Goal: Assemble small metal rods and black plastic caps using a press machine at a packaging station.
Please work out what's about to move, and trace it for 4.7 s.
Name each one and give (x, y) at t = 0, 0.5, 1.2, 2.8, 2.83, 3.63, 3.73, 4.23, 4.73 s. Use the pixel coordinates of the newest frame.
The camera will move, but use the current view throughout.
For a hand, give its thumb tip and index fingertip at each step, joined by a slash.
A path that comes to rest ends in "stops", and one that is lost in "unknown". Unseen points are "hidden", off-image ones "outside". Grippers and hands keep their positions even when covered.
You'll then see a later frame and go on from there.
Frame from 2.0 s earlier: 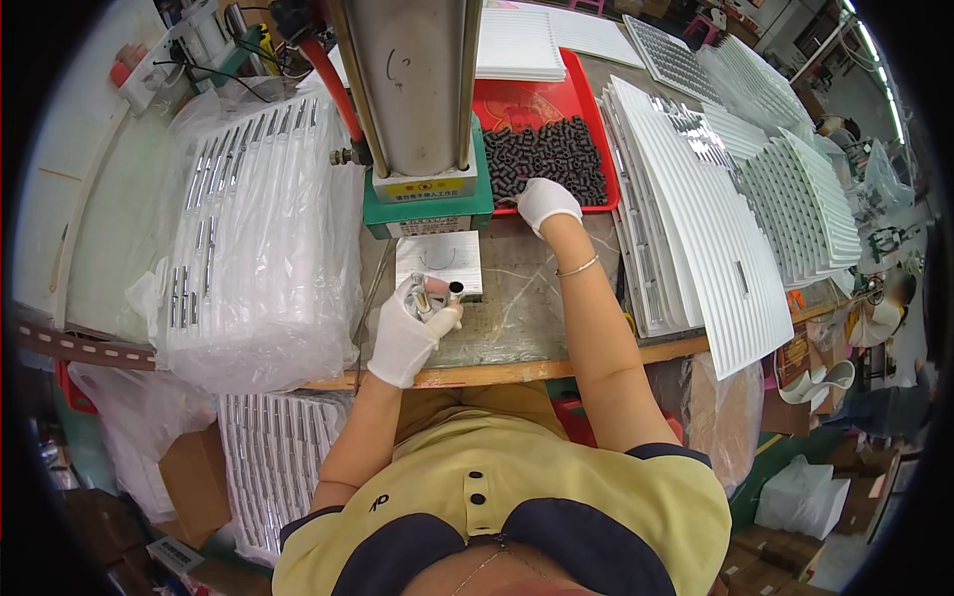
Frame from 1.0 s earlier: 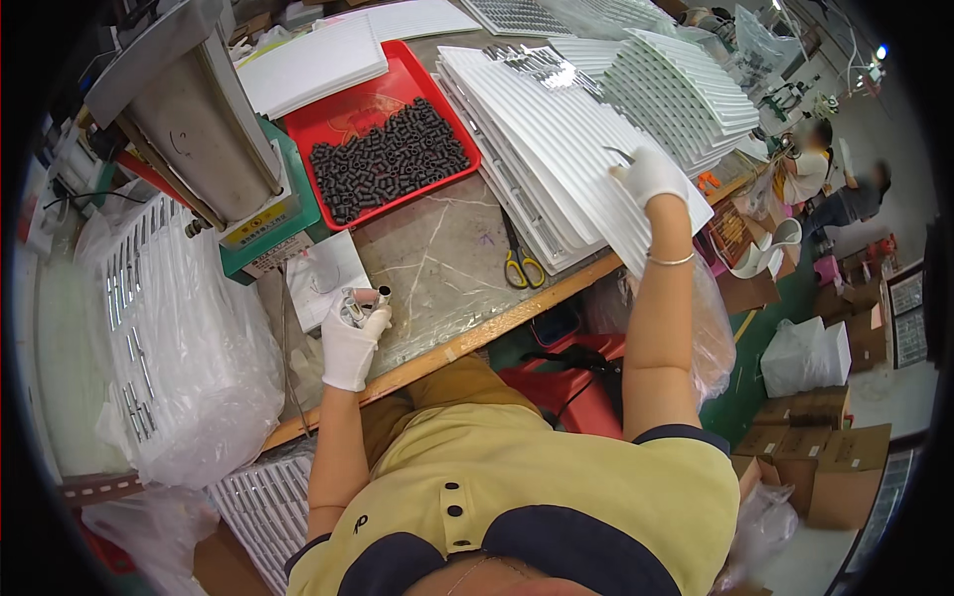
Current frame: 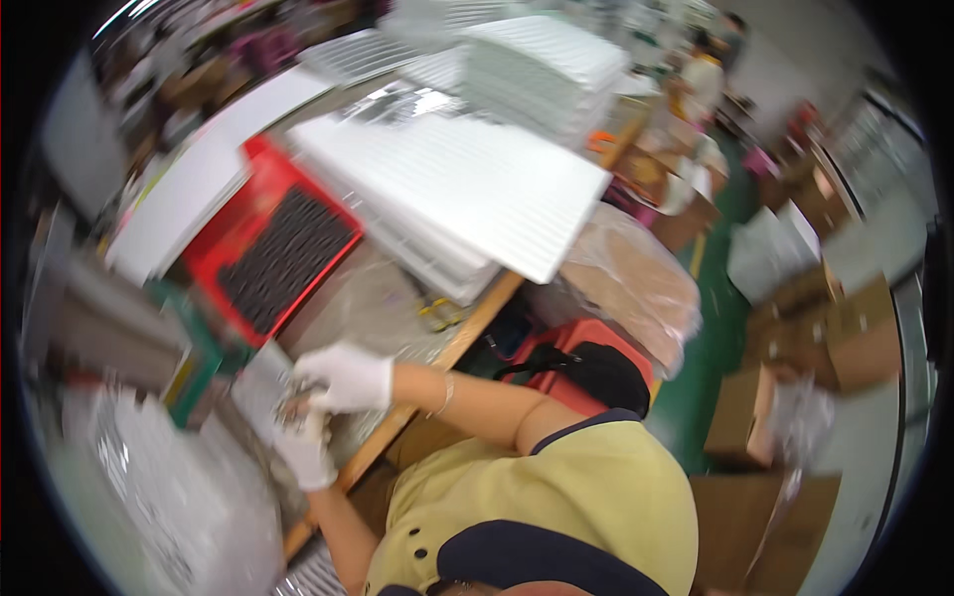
metal tweezers: (404, 290) (349, 380) (274, 367) (288, 264) (305, 261) (313, 352) (315, 366) (331, 442) (360, 357)
bunch of silver metal tubes: (294, 408) (320, 390) (190, 572) (281, 422) (284, 421) (368, 483) (375, 500) (302, 537) (127, 426)
short silver metal rod: (303, 396) (341, 377) hidden hidden hidden hidden hidden hidden hidden
left hand: (319, 404)/(310, 397) (330, 377)/(343, 363) (194, 545)/(181, 547) (305, 414)/(295, 410) (308, 415)/(300, 411) (373, 489)/(366, 498) (381, 507)/(373, 513) (317, 543)/(299, 536) (132, 426)/(134, 437)
right hand: (305, 407)/(299, 380) (338, 391)/(341, 376) (278, 381)/(275, 357) (287, 282)/(295, 288) (295, 281)/(298, 294) (306, 392)/(322, 451) (308, 409)/(328, 469) (316, 402)/(318, 454) (359, 318)/(347, 367)

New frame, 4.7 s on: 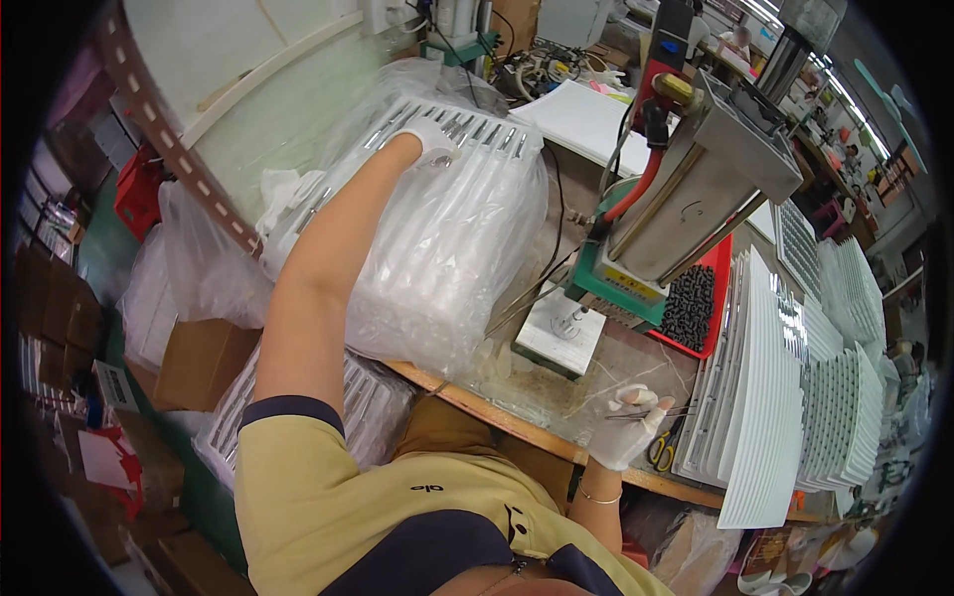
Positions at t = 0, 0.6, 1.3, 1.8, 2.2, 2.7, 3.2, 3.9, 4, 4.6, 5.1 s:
metal tweezers: (644, 414) (663, 406) (670, 409) (668, 405) (672, 410) hidden hidden (643, 322) (645, 320) (630, 358) (634, 356)
bunch of silver metal tubes: (449, 152) (469, 160) hidden hidden hidden hidden hidden hidden hidden hidden hidden
bunch of silver metal tubes: hidden hidden hidden hidden hidden hidden (440, 294) (568, 362) (567, 357) (591, 353) (569, 361)
black plastic cap: hidden hidden hidden hidden hidden hidden hidden hidden hidden (613, 354) (577, 358)
left hand: (453, 159)/(438, 160) (477, 152)/(445, 139) (455, 157)/(437, 151) (489, 174)/(472, 164) (466, 184)/(459, 175) (388, 185)/(377, 173) (446, 305)/(454, 288) (566, 375)/(567, 360) (567, 368)/(567, 354) (590, 362)/(593, 347) (567, 371)/(568, 356)
right hand: (675, 403)/(631, 406) (691, 398)/(652, 399) (699, 401)/(661, 402) (698, 399)/(659, 396) (705, 404)/(667, 402) (662, 374)/(651, 376) (654, 329)/(655, 328) (651, 327)/(653, 328) (654, 326)/(656, 328) (639, 364)/(641, 356) (779, 338)/(785, 341)

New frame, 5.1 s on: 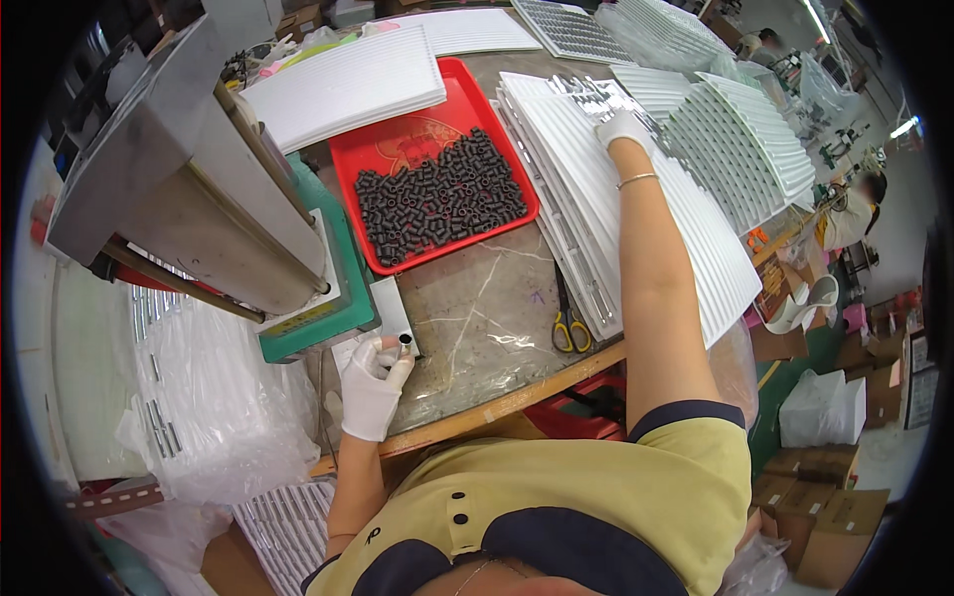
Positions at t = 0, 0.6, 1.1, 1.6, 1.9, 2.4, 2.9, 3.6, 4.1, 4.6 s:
metal tweezers: (438, 303) (441, 295) (411, 310) (383, 307) (426, 339) (458, 299) (472, 257) (486, 212) (465, 257) (426, 341)
bunch of silver metal tubes: (401, 347) (402, 342) (360, 334) (337, 338) (400, 371) (429, 368) (231, 451) (142, 356) (126, 364) (364, 365)
left hand: (407, 358)/(396, 344) (410, 352)/(404, 335) (381, 341)/(355, 323) (342, 355)/(337, 346) (402, 389)/(402, 382) (421, 386)/(432, 388) (230, 473)/(228, 420) (157, 359)/(149, 361) (127, 354)/(132, 356) (387, 367)/(366, 361)
right hand: (605, 127)/(615, 124) (423, 306)/(421, 298) (392, 329)/(397, 309) (373, 332)/(384, 306) (399, 366)/(395, 343) (472, 283)/(435, 299) (514, 227)/(498, 246) (492, 217)/(503, 213) (490, 211)/(496, 211) (441, 348)/(438, 336)

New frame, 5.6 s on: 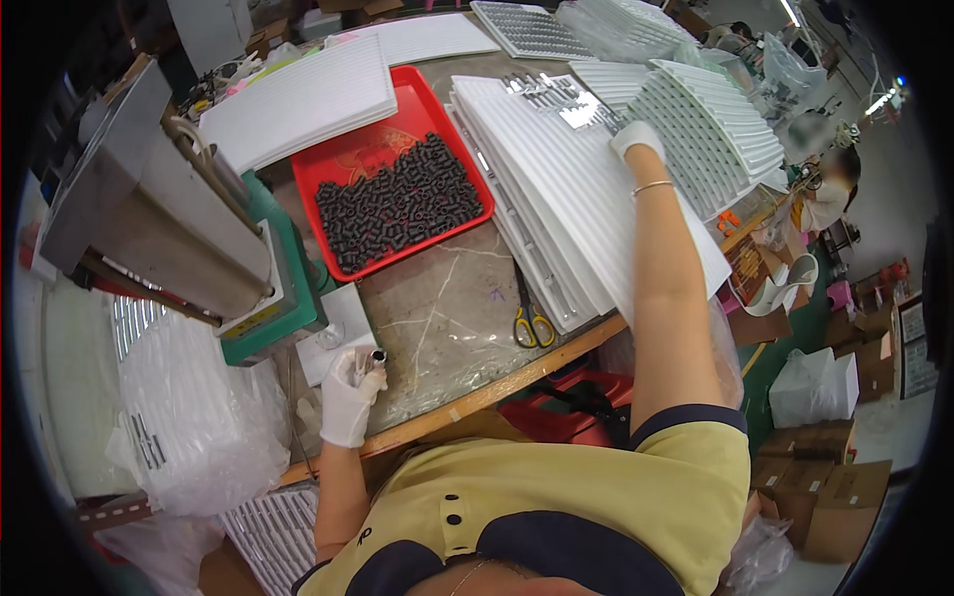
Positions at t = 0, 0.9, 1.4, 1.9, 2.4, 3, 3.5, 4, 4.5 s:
metal tweezers: hidden (388, 336) (391, 339) (394, 343) (405, 322) (418, 296) (448, 222) (425, 259) (394, 312)
bunch of silver metal tubes: (368, 362) (349, 359) (342, 371) (335, 382) (369, 372) (381, 412) (142, 437) (200, 479) (360, 333)
left hand: (379, 371)/(374, 356) (381, 361)/(354, 362) (307, 322)/(295, 313) (344, 388)/(346, 391) (388, 382)/(375, 386) (394, 427)/(380, 426) (161, 441)/(155, 446) (217, 481)/(207, 459) (381, 335)/(373, 325)
right hand: (617, 137)/(627, 140) (367, 363)/(366, 346) (326, 320)/(333, 302) (373, 368)/(371, 343) (402, 330)/(391, 330) (427, 273)/(406, 304) (449, 222)/(459, 223) (423, 212)/(435, 210) (411, 306)/(413, 300)

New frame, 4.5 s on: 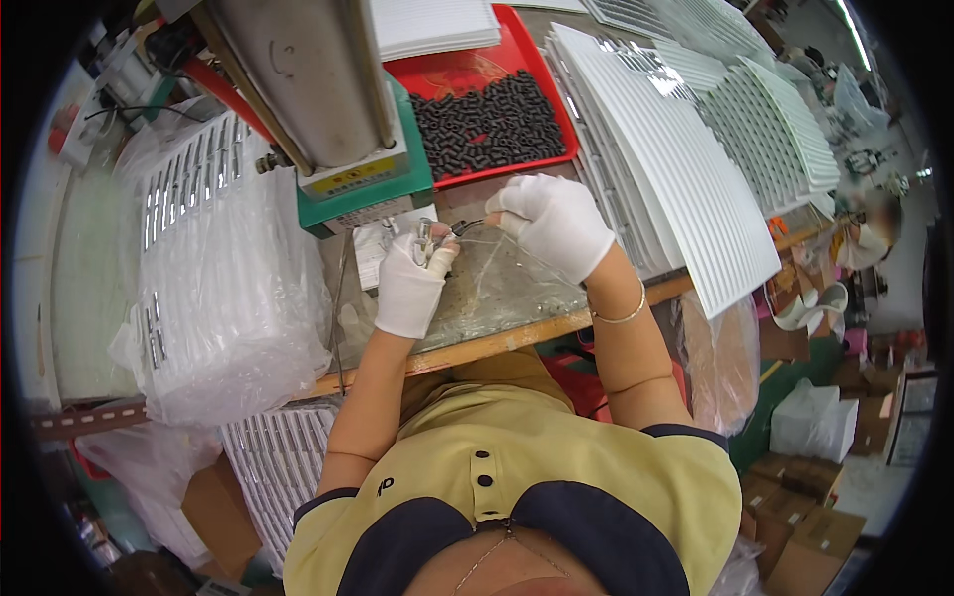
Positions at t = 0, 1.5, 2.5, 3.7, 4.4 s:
metal tweezers: (480, 222) (467, 231) (449, 247) hidden (510, 163)
bunch of silver metal tubes: (431, 243) (411, 271) (395, 291) (327, 345) (150, 334)
left hand: (454, 247)/(446, 237) (431, 272)/(423, 263) (421, 300)/(409, 295) (341, 359)/(330, 327) (168, 351)/(149, 341)
right hand: (501, 219)/(502, 214) (438, 243)/(442, 235) (421, 262)/(422, 244) (561, 171)/(538, 181) (526, 164)/(523, 167)

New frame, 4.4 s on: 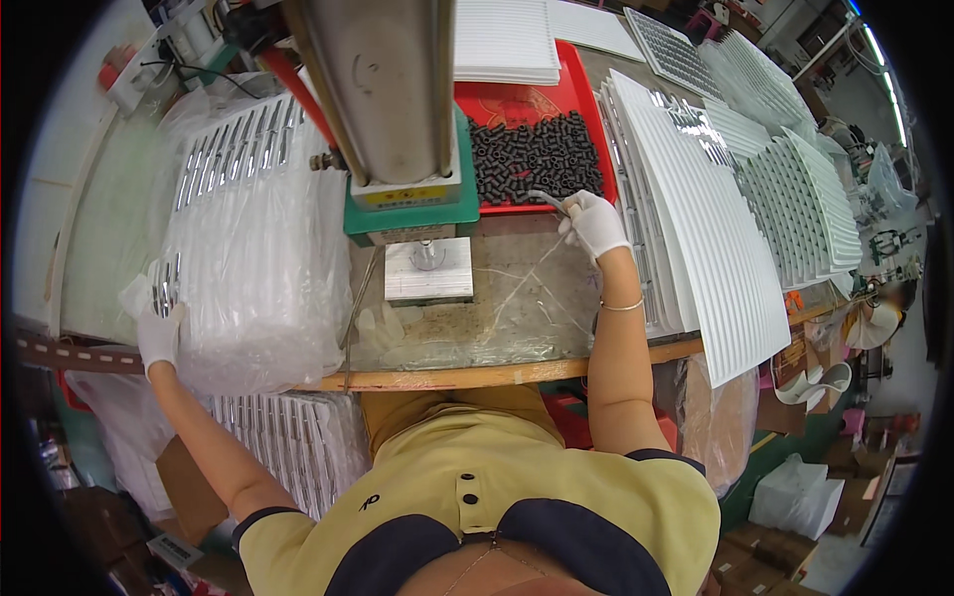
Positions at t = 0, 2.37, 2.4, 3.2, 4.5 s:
metal tweezers: (549, 200) hidden hidden (477, 290) (493, 301)
bunch of silver metal tubes: (164, 292) (466, 275) (470, 275) (428, 294) (432, 320)
short silver metal rod: hidden (734, 123) (723, 132) (460, 275) hidden
left hand: (179, 313)/(161, 299) (494, 289)/(483, 271) (495, 292)/(485, 273) (464, 305)/(444, 287) (455, 342)/(448, 330)
right hand: (564, 204)/(561, 206) (744, 137)/(742, 133) (728, 147)/(727, 139) (462, 298)/(466, 281) (467, 312)/(465, 295)

